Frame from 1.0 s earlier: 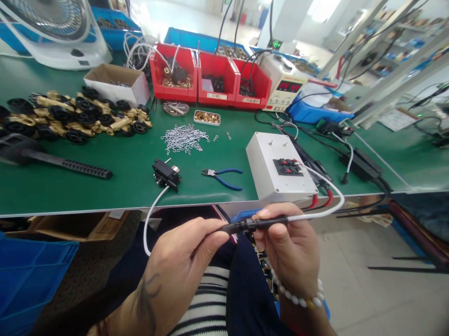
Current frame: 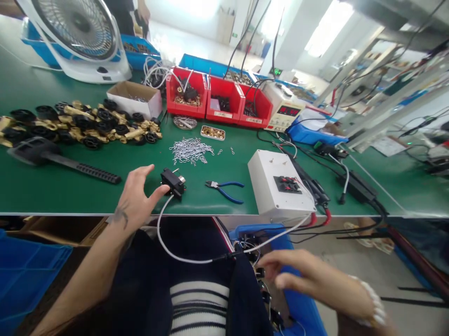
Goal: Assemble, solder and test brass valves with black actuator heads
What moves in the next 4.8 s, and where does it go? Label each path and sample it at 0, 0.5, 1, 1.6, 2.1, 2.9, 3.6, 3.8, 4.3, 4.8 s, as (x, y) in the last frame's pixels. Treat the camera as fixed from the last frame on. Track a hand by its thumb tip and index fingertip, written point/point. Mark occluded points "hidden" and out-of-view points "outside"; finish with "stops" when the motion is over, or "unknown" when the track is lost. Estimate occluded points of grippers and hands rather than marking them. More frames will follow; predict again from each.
black actuator head with white cable: (173, 183) (164, 179) (182, 191) (243, 230) (236, 241) (217, 246) (187, 176) (179, 166) stops
brass valve with black collar: hidden hidden hidden hidden hidden hidden hidden hidden (204, 205) (193, 235)
right hand: (272, 270)/(262, 261) (275, 158)/(269, 160) (281, 168)/(273, 155) (278, 218)/(232, 201) (274, 233)/(231, 210) (248, 236)/(204, 218) (191, 191)/(198, 182) (198, 193)/(209, 181) (215, 220)/(203, 200) (191, 257)/(198, 218)

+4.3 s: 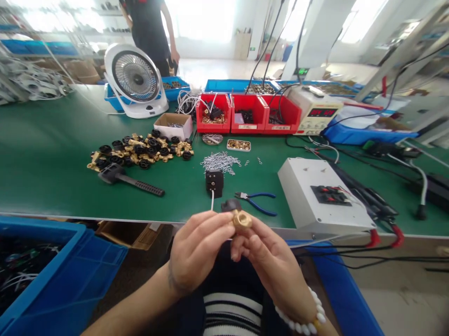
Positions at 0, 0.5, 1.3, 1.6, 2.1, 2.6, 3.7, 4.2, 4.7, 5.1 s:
black actuator head with white cable: (214, 183) (214, 183) (214, 183) (213, 186) (207, 198) (223, 209) (247, 220) (211, 197) (212, 199) (215, 204)
brass valve with black collar: (239, 217) (231, 246) (239, 246) (244, 246) (239, 247) (231, 249) (255, 257) (220, 209) (221, 213) (224, 223)
small metal retaining clip: hidden hidden hidden hidden hidden hidden hidden hidden (234, 165) (227, 192)
left hand: (225, 233)/(233, 229) (236, 268)/(232, 224) (213, 175)/(208, 179) (217, 184)/(212, 182) (192, 186)/(207, 182) (212, 214)/(220, 186) (256, 270)/(235, 210) (222, 215)/(207, 193) (222, 219)/(206, 194) (225, 229)/(205, 193)
right hand: (251, 233)/(237, 213) (231, 267)/(235, 230) (240, 260)/(241, 230) (245, 259)/(247, 230) (250, 265)/(241, 230) (242, 247)/(233, 230) unknown

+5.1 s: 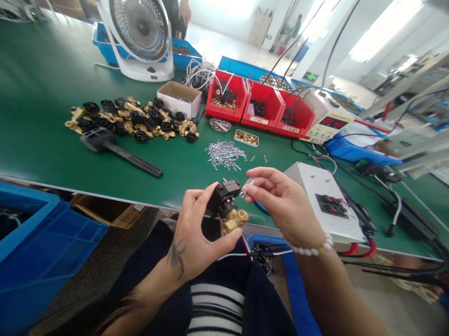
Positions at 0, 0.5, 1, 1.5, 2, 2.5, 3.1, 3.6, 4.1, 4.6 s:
black actuator head with white cable: (224, 197) (236, 202) (239, 206) (242, 209) (243, 211) (239, 210) (225, 191) (228, 193) stops
brass valve with black collar: (234, 220) (247, 235) (251, 243) (252, 247) (253, 248) (248, 246) (230, 209) (232, 212) stops
small metal retaining clip: (246, 188) (275, 201) (280, 232) (265, 235) (249, 224) (239, 226) (229, 194) (231, 197) stops
blue-handled cutting pliers: (258, 204) (258, 204) (258, 204) (258, 204) (258, 204) (258, 204) (253, 197) (327, 179) (277, 192) (283, 189)
left hand: (234, 226)/(217, 185) (243, 240)/(226, 189) (245, 247)/(230, 193) (246, 249)/(232, 195) (249, 251)/(236, 196) (245, 247)/(236, 197) (232, 215)/(223, 181) (232, 218)/(227, 183) stops
right hand: (247, 186)/(247, 175) (273, 196)/(274, 187) (286, 224)/(283, 227) (269, 227)/(265, 219) (262, 219)/(266, 226) (248, 219)/(248, 224) (250, 207)/(254, 193) (290, 190)/(291, 181) (278, 195)/(277, 187) (279, 191)/(276, 185)

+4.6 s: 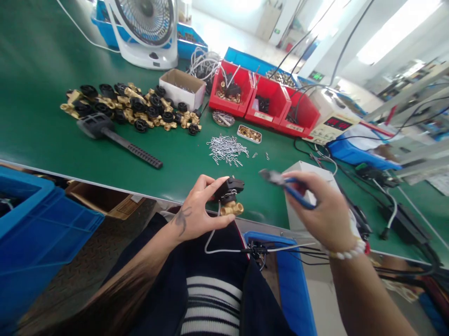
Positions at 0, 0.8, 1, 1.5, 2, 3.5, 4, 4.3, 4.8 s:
blue-handled cutting pliers: (286, 186) (377, 169) (258, 201) (344, 178) (256, 203) (273, 197) (369, 199) (337, 197) (257, 208)
left hand: (231, 214)/(231, 178) (231, 215)/(231, 178) (231, 215)/(232, 179) (232, 215)/(232, 179) (233, 216)/(234, 179) (234, 215)/(228, 199) stops
right hand: (282, 188)/(279, 182) (299, 182)/(301, 176) (273, 193)/(269, 189) (293, 186)/(291, 181) (274, 199)/(267, 197) (259, 199)/(256, 186) (299, 196)/(296, 190) (293, 198)/(290, 192) (278, 205)/(271, 203)

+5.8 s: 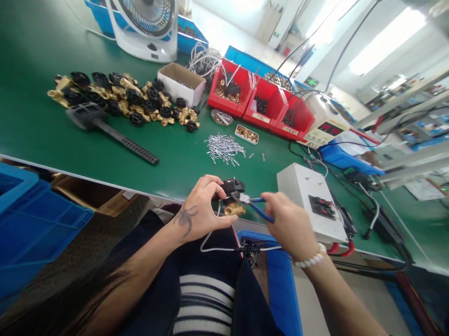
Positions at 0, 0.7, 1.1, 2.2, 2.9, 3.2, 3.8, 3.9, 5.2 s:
blue-handled cutting pliers: (254, 203) (253, 203) (252, 203) (259, 206) (282, 200) (264, 203) (249, 202) (267, 197) (251, 202)
right hand: (278, 204)/(270, 199) (275, 205)/(268, 199) (269, 206)/(258, 201) (273, 203)/(264, 199) (280, 203)/(273, 195) (276, 203)/(267, 196) (265, 206)/(258, 201) (258, 206)/(253, 195) (271, 204)/(261, 199)

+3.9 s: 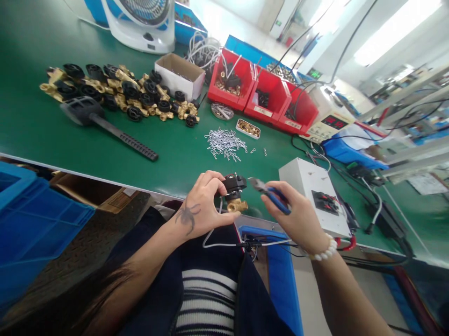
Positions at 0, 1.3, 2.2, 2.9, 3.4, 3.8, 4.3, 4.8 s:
black actuator head with white cable: (234, 183) (233, 183) (238, 188) (263, 211) (263, 216) (261, 205) (267, 207) (264, 206)
brass valve with black collar: (236, 205) (236, 204) (241, 211) (265, 249) (263, 253) (261, 242) (267, 244) (266, 245)
small metal retaining clip: (234, 193) hidden (240, 199) (256, 228) (259, 233) (258, 223) (266, 225) (262, 225)
blue-handled cutting pliers: (269, 193) (254, 198) (255, 194) (260, 190) (260, 190) hidden hidden hidden
left hand: (235, 210)/(226, 197) (234, 210)/(226, 195) (239, 217)/(231, 195) (254, 244)/(256, 221) (254, 252)/(255, 226) (261, 250)/(257, 217) (255, 222)/(263, 227) (260, 210)/(254, 191)
right hand: (260, 202)/(256, 191) (274, 199)/(263, 195) (247, 196)/(257, 186) (273, 221)/(266, 200) (292, 212)/(270, 201) (266, 224)/(265, 189) (272, 223)/(271, 195) (273, 225)/(270, 196)

